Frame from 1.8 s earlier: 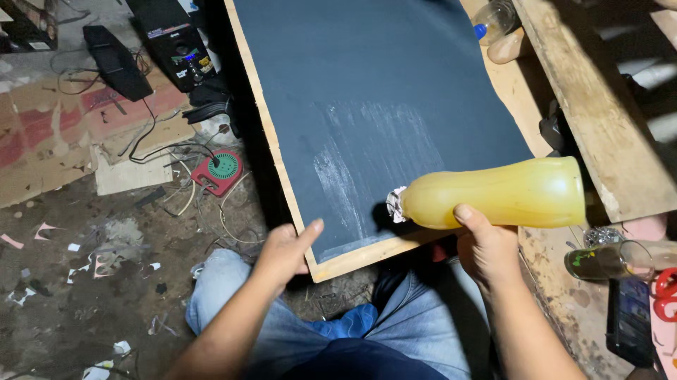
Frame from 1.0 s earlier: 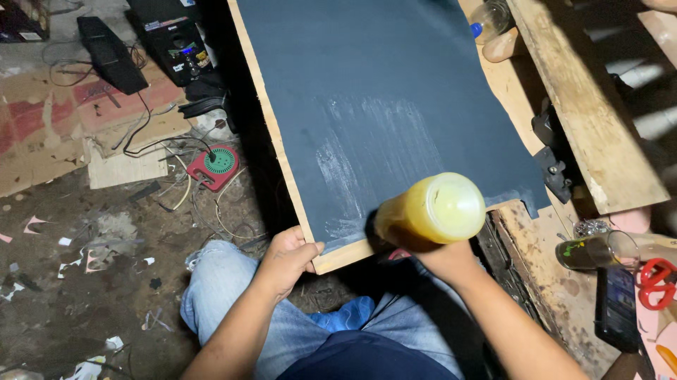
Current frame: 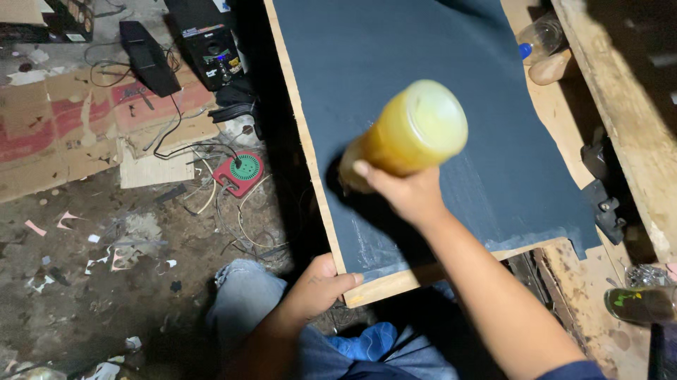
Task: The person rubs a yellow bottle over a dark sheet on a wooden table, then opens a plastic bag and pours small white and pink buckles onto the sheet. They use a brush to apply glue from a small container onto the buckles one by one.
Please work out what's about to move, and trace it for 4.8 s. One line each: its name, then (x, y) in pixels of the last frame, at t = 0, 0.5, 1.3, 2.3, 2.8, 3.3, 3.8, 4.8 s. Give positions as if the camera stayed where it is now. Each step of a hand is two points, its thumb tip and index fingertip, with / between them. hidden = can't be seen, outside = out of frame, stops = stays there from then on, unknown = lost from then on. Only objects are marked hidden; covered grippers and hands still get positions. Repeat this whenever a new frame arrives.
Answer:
yellow plastic bottle with cloth tip: (404, 135) (342, 104) (352, 138) (458, 264) (444, 297) outside (465, 15) (457, 9)
left hand: (358, 281)/(370, 267) (353, 275)/(363, 264) (354, 278)/(364, 267) (340, 252)/(357, 260) (352, 252)/(356, 268) (367, 235)/(350, 218) (356, 68)/(361, 52) (364, 69)/(367, 45)
right hand: (363, 169)/(376, 142) (320, 148)/(319, 114) (329, 186)/(328, 153) (415, 291)/(430, 251) (421, 310)/(431, 274) (639, 269)/(656, 231) (428, 46)/(438, 25) (420, 38)/(426, 22)

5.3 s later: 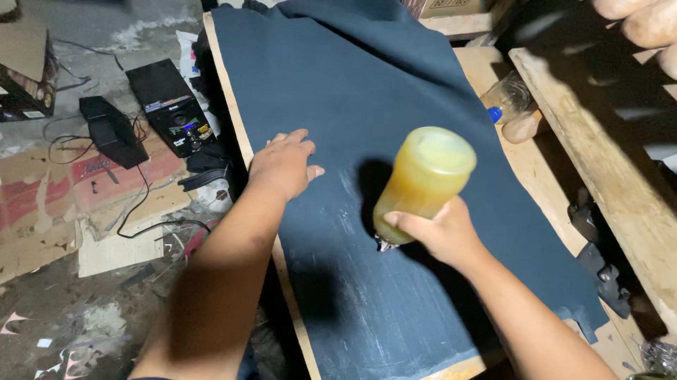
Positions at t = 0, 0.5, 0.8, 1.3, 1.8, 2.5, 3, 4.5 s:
yellow plastic bottle with cloth tip: (421, 185) (360, 127) (398, 174) (345, 161) (339, 137) (333, 140) (363, 210) (320, 251)
left hand: (318, 172)/(311, 151) (304, 170)/(306, 151) (299, 173)/(301, 154) (292, 164)/(298, 140) (269, 171)/(289, 148) (271, 168)/(290, 149) (270, 173)/(279, 149) (257, 165)/(275, 152)
right hand: (396, 213)/(398, 187) (333, 166)/(335, 145) (365, 208)/(369, 178) (322, 203)/(322, 181) (310, 174)/(313, 146) (299, 184)/(304, 156) (329, 256)/(328, 222) (299, 298)/(295, 259)

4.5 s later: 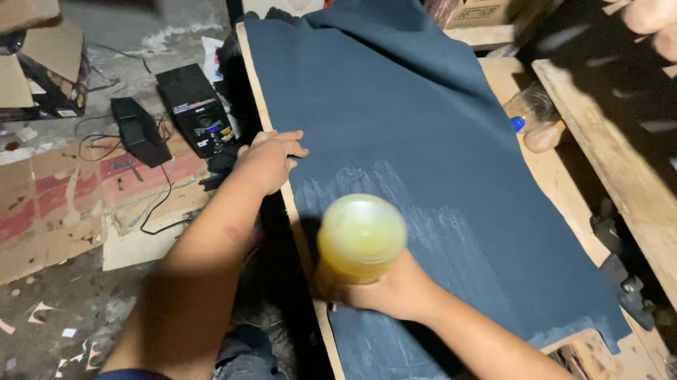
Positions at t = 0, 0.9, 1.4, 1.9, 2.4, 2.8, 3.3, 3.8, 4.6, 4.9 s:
yellow plastic bottle with cloth tip: (358, 243) (568, 263) (488, 133) (504, 193) (472, 130) (568, 194) (505, 152) (609, 174) (627, 326) (649, 211)
left hand: (292, 163)/(308, 152) (386, 306)/(372, 282) (398, 144)/(396, 140) (386, 149)/(392, 137) (386, 146)/(393, 137) (389, 151)/(391, 136) (391, 149)/(394, 133) (431, 143)/(406, 134) (441, 148)/(425, 127) (440, 144)/(423, 122)
right hand: (338, 286)/(334, 250) (536, 282)/(521, 245) (450, 161)/(457, 142) (477, 217)/(482, 189) (440, 161)/(439, 150) (516, 219)/(525, 192) (474, 180)/(476, 163) (555, 193)/(567, 170) (589, 350)/(594, 315) (596, 235)/(601, 209)

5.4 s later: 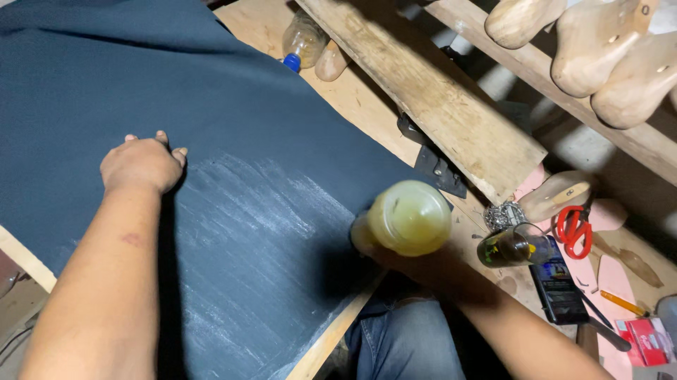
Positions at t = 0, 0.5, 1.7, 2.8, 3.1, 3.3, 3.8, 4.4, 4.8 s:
yellow plastic bottle with cloth tip: (402, 222) (320, 113) (378, 142) (333, 132) (258, 64) (233, 76) (227, 76) (288, 110) (229, 87)
left hand: (188, 145)/(162, 126) (180, 145)/(156, 127) (181, 145)/(156, 127) (175, 148)/(153, 132) (173, 147)/(151, 128) (174, 149)/(151, 131) stops
right hand: (371, 257)/(370, 228) (290, 155)/(295, 124) (350, 177)/(355, 152) (325, 167)/(323, 134) (234, 106)/(236, 79) (217, 119)/(220, 91) (208, 122)/(212, 97) (268, 156)/(267, 130) (214, 132)/(216, 101)

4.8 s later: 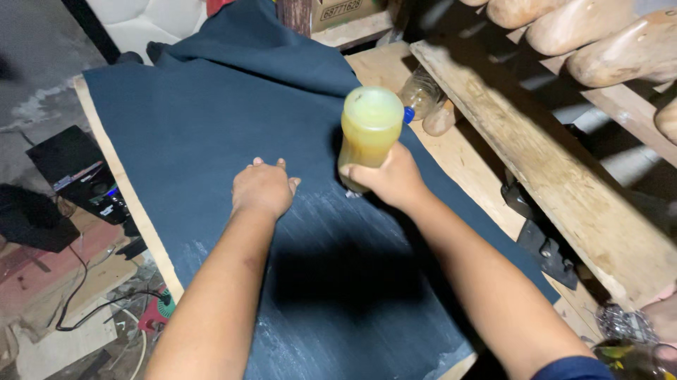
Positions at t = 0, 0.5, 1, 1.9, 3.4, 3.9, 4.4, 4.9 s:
yellow plastic bottle with cloth tip: (369, 135) (596, 321) (552, 349) outside (162, 210) (399, 102) (123, 203) (389, 94)
left hand: (297, 180)/(280, 160) (297, 188)/(284, 156) outside outside (171, 274)/(182, 279) (174, 269)/(184, 272) stops
right hand: (346, 172)/(352, 144) (544, 351)/(554, 310) outside/(511, 340) outside (164, 268)/(162, 244) (363, 130)/(370, 114) (128, 256)/(123, 218) (355, 123)/(367, 104)

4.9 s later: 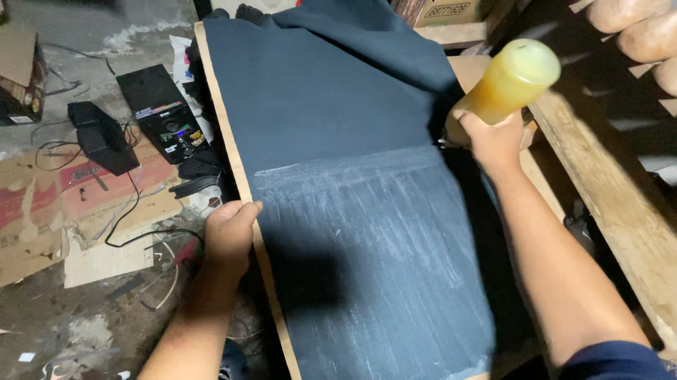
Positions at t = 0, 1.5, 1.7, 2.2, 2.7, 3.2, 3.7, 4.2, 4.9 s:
yellow plastic bottle with cloth tip: (504, 91) (399, 201) (556, 288) outside (647, 343) (607, 316) (544, 178) (494, 128) (469, 101)
large dark blue-grey sheet: (360, 169) (360, 169) (360, 169) (369, 184) (359, 193) (338, 218) (356, 195) (341, 161) (352, 162)
left hand: (257, 205)/(265, 206) (248, 241)/(238, 230) (263, 272)/(254, 268) (293, 283)/(291, 293) (260, 277)/(252, 259) (211, 314)/(208, 298) (395, 185)/(402, 176) (433, 116)/(454, 85) (390, 128)/(387, 115)
right hand: (460, 111)/(476, 96) (366, 232)/(363, 209) (517, 294)/(514, 270) outside/(659, 357) (620, 331)/(598, 306) (581, 305)/(570, 290) (494, 194)/(505, 177) (457, 157)/(460, 138) (443, 133)/(447, 109)

